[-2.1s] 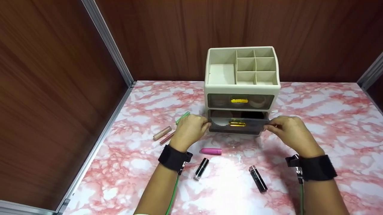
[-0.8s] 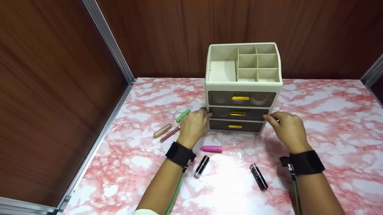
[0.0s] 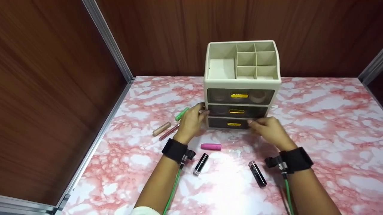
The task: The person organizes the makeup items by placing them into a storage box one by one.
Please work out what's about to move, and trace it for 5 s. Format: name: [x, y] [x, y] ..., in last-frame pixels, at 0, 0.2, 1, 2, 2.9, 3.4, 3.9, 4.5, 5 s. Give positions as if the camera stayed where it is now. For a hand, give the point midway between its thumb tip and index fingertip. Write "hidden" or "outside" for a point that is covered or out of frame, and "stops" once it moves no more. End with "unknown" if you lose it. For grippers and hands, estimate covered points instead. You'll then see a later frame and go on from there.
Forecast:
smoky drawer with gold handle: [235, 124] [235, 124] [234, 124] [234, 127] [234, 133] [234, 135] [234, 136] stops
right hand: [252, 122] [245, 124] [241, 124] [241, 129] [241, 143] [241, 146] [241, 150] [241, 153] [242, 154]

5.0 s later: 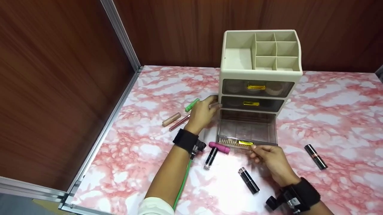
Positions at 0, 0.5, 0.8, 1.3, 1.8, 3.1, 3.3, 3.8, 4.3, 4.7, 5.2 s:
thin red lip liner with silver cap: [180, 122] [180, 122] [180, 122] [180, 122] [180, 122] [180, 122] [180, 122] [180, 122] [191, 116] [193, 118] [204, 112]
black lipstick with clear end: [248, 180] [248, 180] [248, 180] [255, 177] [296, 156] hidden hidden hidden hidden hidden hidden
left hand: [223, 100] [223, 100] [224, 100] [223, 100] [224, 100] [223, 99] [215, 97] [187, 108] [188, 116] [191, 117] [202, 113]
right hand: [254, 147] [263, 144] [264, 153] [259, 178] [297, 159] [288, 96] stops

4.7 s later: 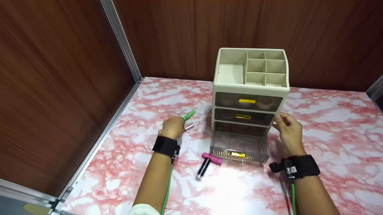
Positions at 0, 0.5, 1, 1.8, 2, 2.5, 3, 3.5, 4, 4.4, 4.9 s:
thin red lip liner with silver cap: [187, 128] [197, 122] [205, 124] [219, 127] [219, 127] hidden hidden hidden hidden hidden hidden
left hand: [186, 127] [196, 124] [206, 123] [216, 132] [219, 135] [231, 136] [234, 135] [232, 141] [233, 145] stops

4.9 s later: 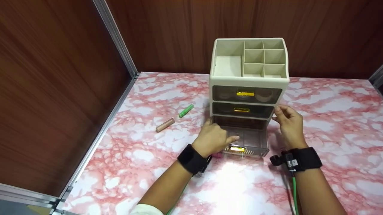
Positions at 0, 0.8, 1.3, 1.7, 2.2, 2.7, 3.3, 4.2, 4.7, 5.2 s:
beige lipstick tube: [165, 125] [165, 125] hidden hidden hidden [178, 120] [192, 123] [220, 121] hidden hidden
left hand: [232, 138] [215, 119] [180, 108] [177, 114] [176, 119] [185, 121] [197, 121] [228, 118] [234, 122] [230, 127]

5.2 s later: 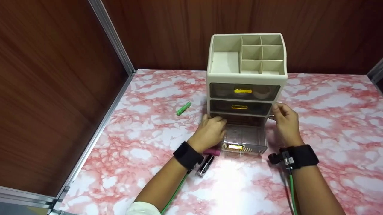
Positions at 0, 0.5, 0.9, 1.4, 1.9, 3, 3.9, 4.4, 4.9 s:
black lipstick with clear end: [206, 165] [206, 165] [206, 165] [206, 165] [227, 186] [230, 135] [229, 129] stops
left hand: [228, 124] [226, 130] [225, 131] [238, 156] [235, 174] [233, 134] [234, 129] [238, 134] [231, 140]

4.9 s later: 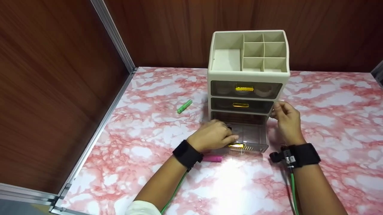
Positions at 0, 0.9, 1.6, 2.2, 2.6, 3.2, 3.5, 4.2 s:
pink lip balm tube: [212, 158] [212, 158] [212, 168] [207, 165] [241, 142] [240, 127] [235, 130] hidden
black lipstick with clear end: [229, 128] hidden [227, 135] stops
left hand: [233, 138] [235, 136] [216, 162] [210, 163] [245, 140] [246, 126] [239, 132] [233, 135]

